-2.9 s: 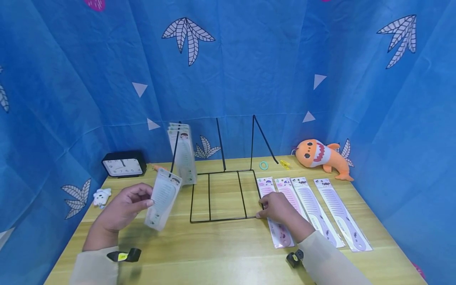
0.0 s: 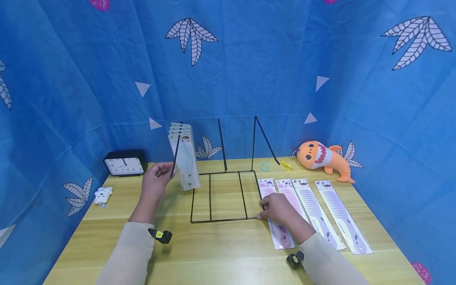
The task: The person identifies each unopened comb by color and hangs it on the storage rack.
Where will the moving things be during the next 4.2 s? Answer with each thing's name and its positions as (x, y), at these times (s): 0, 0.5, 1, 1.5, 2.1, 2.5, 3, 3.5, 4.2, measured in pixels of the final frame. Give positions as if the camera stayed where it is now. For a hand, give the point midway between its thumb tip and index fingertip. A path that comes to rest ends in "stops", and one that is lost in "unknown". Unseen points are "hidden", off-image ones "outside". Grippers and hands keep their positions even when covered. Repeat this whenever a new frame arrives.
left hand: (177, 169) (187, 199) (197, 209) stops
right hand: (259, 211) (259, 212) (259, 209) (259, 209) (259, 211) (259, 212) (259, 212) (261, 211) (309, 194)

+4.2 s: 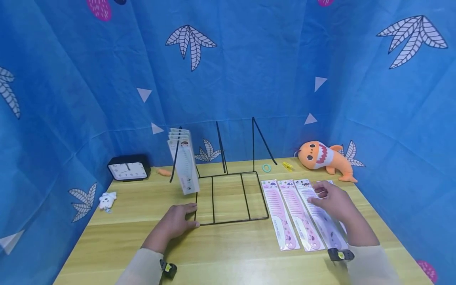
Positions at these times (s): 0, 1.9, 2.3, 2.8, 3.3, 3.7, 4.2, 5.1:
purple comb in clear packet: hidden hidden (344, 201) (331, 184) (287, 197) (257, 198) (246, 199) (231, 182)

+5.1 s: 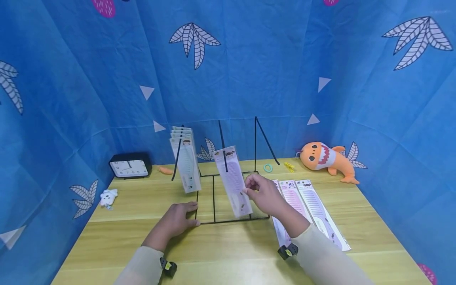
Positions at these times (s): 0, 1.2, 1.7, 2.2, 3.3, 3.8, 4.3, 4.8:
purple comb in clear packet: (233, 181) (223, 155) (223, 153) stops
right hand: (246, 188) (234, 163) (234, 160) (234, 161) (259, 183) (314, 200) (324, 215) (325, 218)

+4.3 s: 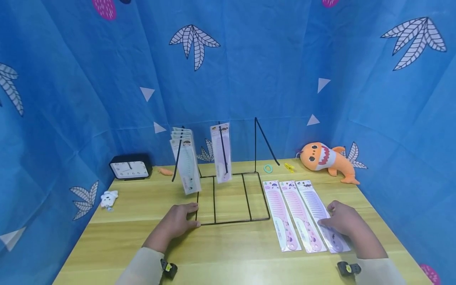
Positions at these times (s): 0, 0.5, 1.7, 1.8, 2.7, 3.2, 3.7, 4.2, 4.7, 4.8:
purple comb in clear packet: (321, 215) (320, 215) (337, 209) (335, 206) (319, 177) (290, 189) (250, 196) (233, 201) stops
right hand: (324, 216) (325, 219) (345, 206) unknown

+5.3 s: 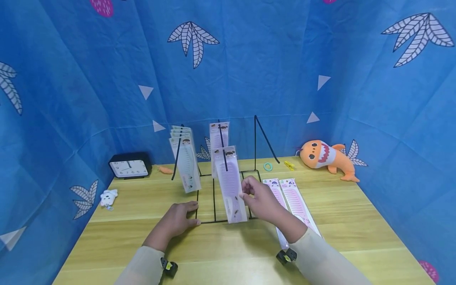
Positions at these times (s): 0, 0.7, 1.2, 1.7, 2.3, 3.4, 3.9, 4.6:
purple comb in clear packet: (231, 184) (226, 166) (224, 162) (223, 158) stops
right hand: (243, 192) (236, 172) (235, 167) (233, 165) (233, 163) (283, 199) (303, 213) (309, 218)

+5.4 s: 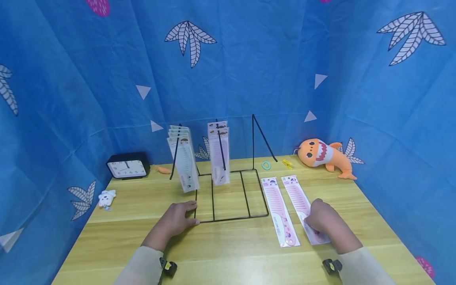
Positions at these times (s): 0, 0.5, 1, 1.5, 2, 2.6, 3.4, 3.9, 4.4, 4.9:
pink comb in clear packet: (304, 209) (306, 209) (314, 205) (320, 196) (312, 174) (288, 192) (276, 192) (269, 181) (262, 163) (257, 154)
right hand: (313, 215) (314, 215) (320, 206) (326, 198) (314, 185) (290, 198) (282, 202) (278, 192) (272, 173) (268, 163)

